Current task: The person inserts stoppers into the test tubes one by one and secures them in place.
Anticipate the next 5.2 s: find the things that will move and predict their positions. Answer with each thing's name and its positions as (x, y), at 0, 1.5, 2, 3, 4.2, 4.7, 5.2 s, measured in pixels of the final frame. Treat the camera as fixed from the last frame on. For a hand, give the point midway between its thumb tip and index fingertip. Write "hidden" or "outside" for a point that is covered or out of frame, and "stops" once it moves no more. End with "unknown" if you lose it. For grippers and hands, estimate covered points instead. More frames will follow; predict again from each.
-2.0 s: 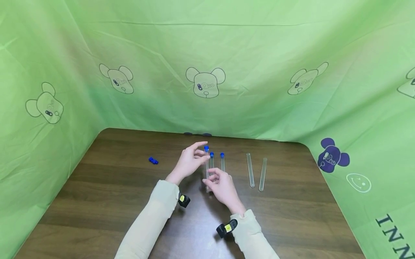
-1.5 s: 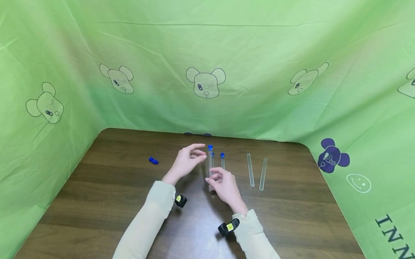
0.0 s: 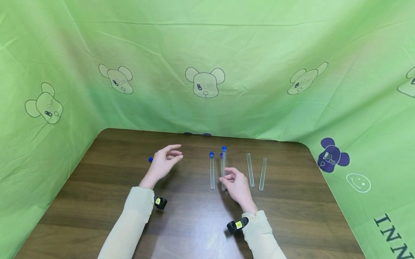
clear test tube with blue stopper: (224, 168) (230, 170) (231, 170) (231, 171) stops
blue stopper: hidden hidden (156, 162) (160, 158) (170, 160) stops
left hand: (193, 150) (167, 157) (166, 161) (172, 159) (182, 161) stops
right hand: (232, 174) (239, 175) (241, 175) (242, 175) stops

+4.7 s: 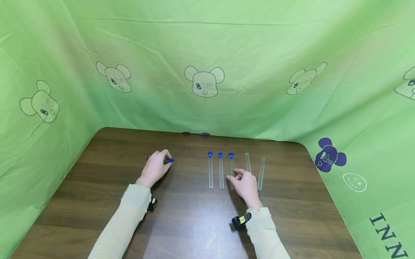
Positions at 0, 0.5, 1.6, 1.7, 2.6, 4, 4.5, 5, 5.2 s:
blue stopper: (171, 160) (171, 161) (172, 161) (172, 161) (173, 163) (179, 166) (182, 167) stops
left hand: (183, 161) (183, 162) (184, 162) (184, 162) (185, 164) (192, 167) (195, 168) stops
right hand: (242, 173) (243, 173) (246, 172) (247, 171) (257, 163) stops

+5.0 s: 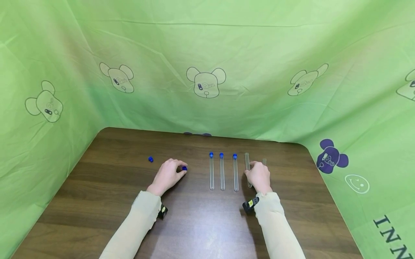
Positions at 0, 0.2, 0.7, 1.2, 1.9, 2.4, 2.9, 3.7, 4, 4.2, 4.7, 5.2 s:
clear test tube: (248, 170) (248, 170) (248, 169) (246, 169) (242, 166) (238, 166) (235, 167) (226, 171) (224, 173) (223, 174) (219, 175) (213, 177)
blue stopper: (184, 168) (185, 169) (186, 168) (187, 167) (188, 165) (189, 162) (189, 160) (191, 158) (191, 158) (192, 157) (194, 154) (195, 153)
left hand: (198, 169) (198, 170) (199, 169) (200, 167) (201, 165) (202, 162) (202, 159) (204, 158) (205, 157) (206, 156) (206, 154) (208, 153)
right hand: (259, 167) (260, 166) (260, 165) (257, 166) (253, 162) (249, 164) (245, 163) (236, 169) (234, 171) (232, 172) (228, 172) (223, 174)

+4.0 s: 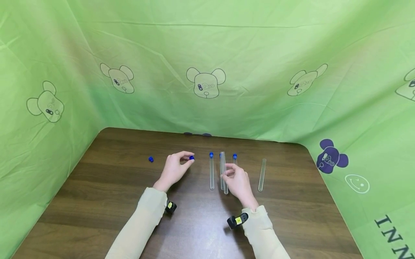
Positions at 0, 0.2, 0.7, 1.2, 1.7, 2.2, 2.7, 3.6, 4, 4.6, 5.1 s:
clear test tube: (224, 173) (223, 174) (219, 175) (213, 177) (208, 179) (205, 181) stops
blue stopper: (191, 158) (192, 157) (193, 154) (195, 153) (195, 152) (196, 153) (197, 154) (199, 157) stops
left hand: (205, 157) (206, 156) (206, 154) (208, 153) (209, 152) (209, 153) (209, 153) (212, 156) (212, 156) (215, 160) (216, 159)
right hand: (234, 170) (232, 172) (228, 172) (223, 174) (218, 177) (214, 179) (213, 181) stops

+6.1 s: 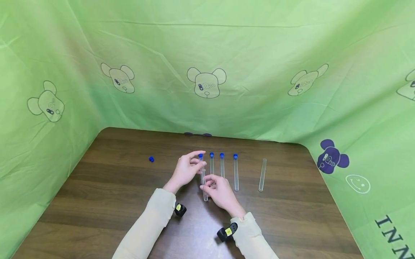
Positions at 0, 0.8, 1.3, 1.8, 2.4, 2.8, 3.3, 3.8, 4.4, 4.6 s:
clear test tube: (204, 179) (204, 179) (206, 178) (206, 178) (205, 178) (205, 177) (206, 175) (210, 173) (215, 172) (217, 171)
blue stopper: (201, 155) (201, 155) (205, 155) (206, 155) (202, 154) (203, 153) (205, 152) (208, 150) (215, 149) (217, 149)
left hand: (217, 157) (218, 157) (221, 156) (222, 157) (219, 155) (219, 154) (216, 151) (211, 151) (204, 152) (201, 151)
right hand: (213, 184) (213, 182) (215, 181) (216, 182) (215, 180) (214, 179) (216, 177) (219, 175) (224, 174) (226, 174)

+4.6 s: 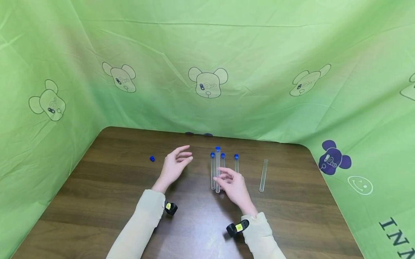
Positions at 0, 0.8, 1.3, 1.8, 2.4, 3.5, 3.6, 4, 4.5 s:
clear test tube: (218, 171) (229, 168) (236, 167) (241, 168) (243, 170) (245, 174) stops
blue stopper: (218, 149) (230, 145) (238, 146) (244, 146) (245, 148) (245, 154) stops
left hand: (202, 151) (192, 148) (184, 147) (176, 147) (166, 145) (166, 156) stops
right hand: (226, 174) (237, 170) (244, 169) (250, 169) (253, 170) (256, 175) stops

